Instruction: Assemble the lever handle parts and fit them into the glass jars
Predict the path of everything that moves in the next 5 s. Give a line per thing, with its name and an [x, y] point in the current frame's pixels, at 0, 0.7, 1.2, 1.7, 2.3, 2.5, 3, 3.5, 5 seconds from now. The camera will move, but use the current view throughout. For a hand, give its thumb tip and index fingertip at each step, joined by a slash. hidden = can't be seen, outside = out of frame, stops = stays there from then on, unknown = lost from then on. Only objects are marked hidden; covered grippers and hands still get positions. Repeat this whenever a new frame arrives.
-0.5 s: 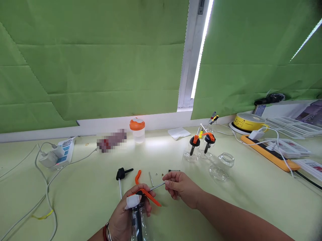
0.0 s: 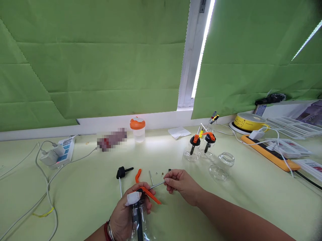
black sprayer head with metal tube: [140, 195] [135, 191] [135, 192] [134, 194] [138, 197] [139, 196] [135, 188] [142, 200] [142, 200]
orange lever handle: [148, 193] [143, 188] [143, 179] [139, 175] [144, 175] [145, 176] [136, 168] [147, 181] [145, 178]
clear glass jar: [139, 223] [137, 222] [161, 212] [158, 196] [159, 201] [162, 197] [158, 184] [167, 208] [206, 169]
black plastic pump cylinder: [139, 224] [136, 224] [155, 210] [156, 194] [159, 200] [160, 196] [157, 183] [164, 203] [164, 195]
left hand: [143, 194]/[149, 188] [135, 190]/[143, 181] [135, 190]/[138, 172] [139, 180]/[139, 189] [141, 181]/[144, 192] [142, 181]/[144, 191] [136, 177]/[138, 184] [145, 188]/[145, 196] [145, 185]/[144, 199]
right hand: [165, 180]/[166, 180] [166, 178]/[165, 182] [176, 196]/[160, 205] [164, 202]/[160, 184] [178, 224]/[167, 194] [175, 204]/[170, 173] [170, 205]/[169, 167] [177, 215]/[167, 192] [202, 191]/[211, 176]

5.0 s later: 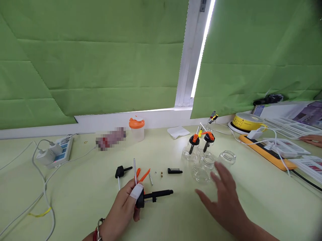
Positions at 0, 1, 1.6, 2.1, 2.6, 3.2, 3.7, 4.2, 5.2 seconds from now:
black sprayer head with metal tube: [140, 199] [153, 201] [155, 199] [154, 196] [150, 190] [148, 187] [147, 185] stops
orange lever handle: [144, 177] [157, 227] [163, 222] [163, 217] [159, 208] [156, 205] [155, 202] stops
black plastic pump cylinder: [163, 193] [169, 200] [172, 195] [169, 192] [164, 185] [162, 183] [161, 181] stops
left hand: [144, 184]/[143, 197] [163, 205]/[160, 206] [161, 205]/[158, 210] [161, 202]/[160, 205] [157, 193]/[156, 198] [155, 189]/[151, 197] [154, 186]/[149, 195] stops
right hand: [201, 190]/[210, 174] [174, 202]/[174, 211] [175, 197]/[166, 190] [173, 196]/[167, 190] [166, 188]/[162, 185] [165, 187]/[160, 183] [164, 185]/[159, 181] stops

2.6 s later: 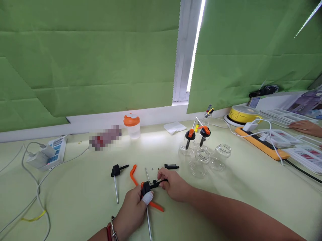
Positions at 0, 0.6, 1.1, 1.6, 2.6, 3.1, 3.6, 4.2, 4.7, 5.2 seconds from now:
black sprayer head with metal tube: [146, 188] [144, 185] [143, 183] [143, 183] [143, 182] [143, 182] [143, 182] [143, 182] [142, 183] [152, 199]
orange lever handle: [156, 206] [153, 203] [152, 200] [152, 200] [151, 199] [152, 199] [151, 199] [151, 198] [150, 200] [154, 225]
black plastic pump cylinder: [160, 182] [159, 180] [158, 178] [158, 178] [158, 178] [157, 178] [158, 177] [158, 177] [160, 177] [175, 176]
left hand: [153, 191]/[153, 195] [151, 186]/[148, 195] [150, 184]/[145, 193] [150, 183]/[145, 194] [149, 183]/[144, 193] [148, 183]/[143, 193] [148, 183]/[143, 193] [148, 182]/[143, 193] [147, 183]/[143, 193] [153, 207]/[150, 207]
right hand: [163, 185]/[158, 181] [161, 184]/[157, 180] [160, 181]/[156, 178] [160, 181]/[156, 178] [160, 180]/[155, 176] [160, 180]/[156, 176] [160, 180]/[156, 176] [160, 180]/[156, 177] [162, 180]/[160, 179] [174, 177]/[174, 178]

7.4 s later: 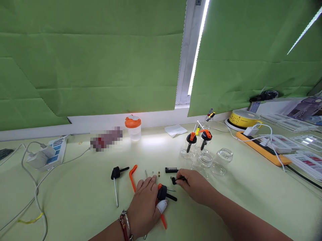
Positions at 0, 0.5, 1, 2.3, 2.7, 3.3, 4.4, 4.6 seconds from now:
black sprayer head with metal tube: [162, 193] [163, 195] [164, 197] [165, 200] [163, 200] [163, 205] [144, 188] [159, 165]
orange lever handle: [164, 220] [162, 225] [161, 228] [161, 232] [155, 232] hidden [134, 203] [126, 193]
black plastic pump cylinder: [179, 179] [174, 181] [172, 176] hidden hidden [176, 173] stops
left hand: [163, 201]/[161, 190] [163, 206]/[162, 189] [163, 207]/[163, 191] [164, 211]/[165, 199] [157, 210]/[163, 199] [154, 218]/[161, 211] [142, 196]/[144, 192] [129, 183]/[133, 183]
right hand: [179, 179]/[179, 182] [179, 181]/[176, 181] [177, 176]/[173, 175] [165, 173]/[164, 159] [166, 174]/[164, 163] [165, 201]/[174, 205] [147, 189]/[144, 181] [160, 171]/[160, 162]

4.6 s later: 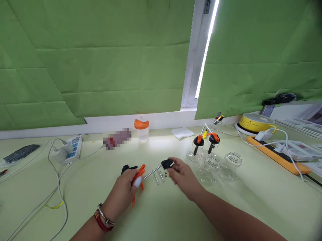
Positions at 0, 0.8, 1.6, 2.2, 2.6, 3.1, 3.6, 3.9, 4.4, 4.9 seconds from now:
black sprayer head with metal tube: [167, 164] [163, 191] [107, 172] [111, 171] stops
orange lever handle: [136, 187] [144, 172] stops
black sprayer head with orange lever: [199, 141] [199, 141] [199, 141] [197, 147] [195, 153] [149, 204] [148, 199] [147, 195] stops
clear glass jar: [195, 154] [195, 154] [195, 154] [193, 153] [184, 161] [150, 230] [146, 224] stops
left hand: [139, 180]/[141, 180] [159, 197]/[161, 174] [108, 173]/[108, 172] [115, 169]/[114, 165] [132, 177]/[129, 159] [162, 222]/[163, 189] [151, 206]/[158, 194] [150, 201]/[156, 189] stops
right hand: [167, 170]/[167, 162] [169, 197]/[163, 186] [210, 157]/[208, 158] [192, 145]/[194, 138] [189, 159]/[190, 143] [178, 179]/[176, 178] [171, 181]/[179, 194] [172, 180]/[176, 193] [172, 177]/[176, 192] [172, 177]/[175, 189]

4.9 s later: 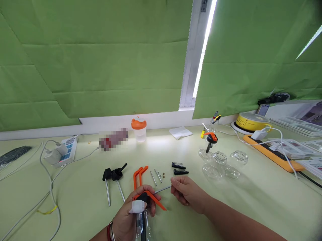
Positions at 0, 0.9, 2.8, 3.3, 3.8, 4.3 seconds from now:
black sprayer head with orange lever: [143, 199] [138, 196] [144, 206] [147, 214] [144, 209] [144, 211]
clear glass jar: [142, 226] [138, 225] [168, 209] [171, 219] [219, 200] [236, 181]
left hand: [147, 205]/[154, 191] [139, 197]/[146, 188] [147, 191]/[148, 198] [153, 201]/[152, 209] [146, 192]/[145, 206] [147, 191]/[142, 208]
right hand: [170, 179]/[173, 191] [170, 182]/[170, 188] [179, 197]/[170, 182] outside/[168, 194] [220, 211]/[223, 192] [234, 192]/[242, 180]

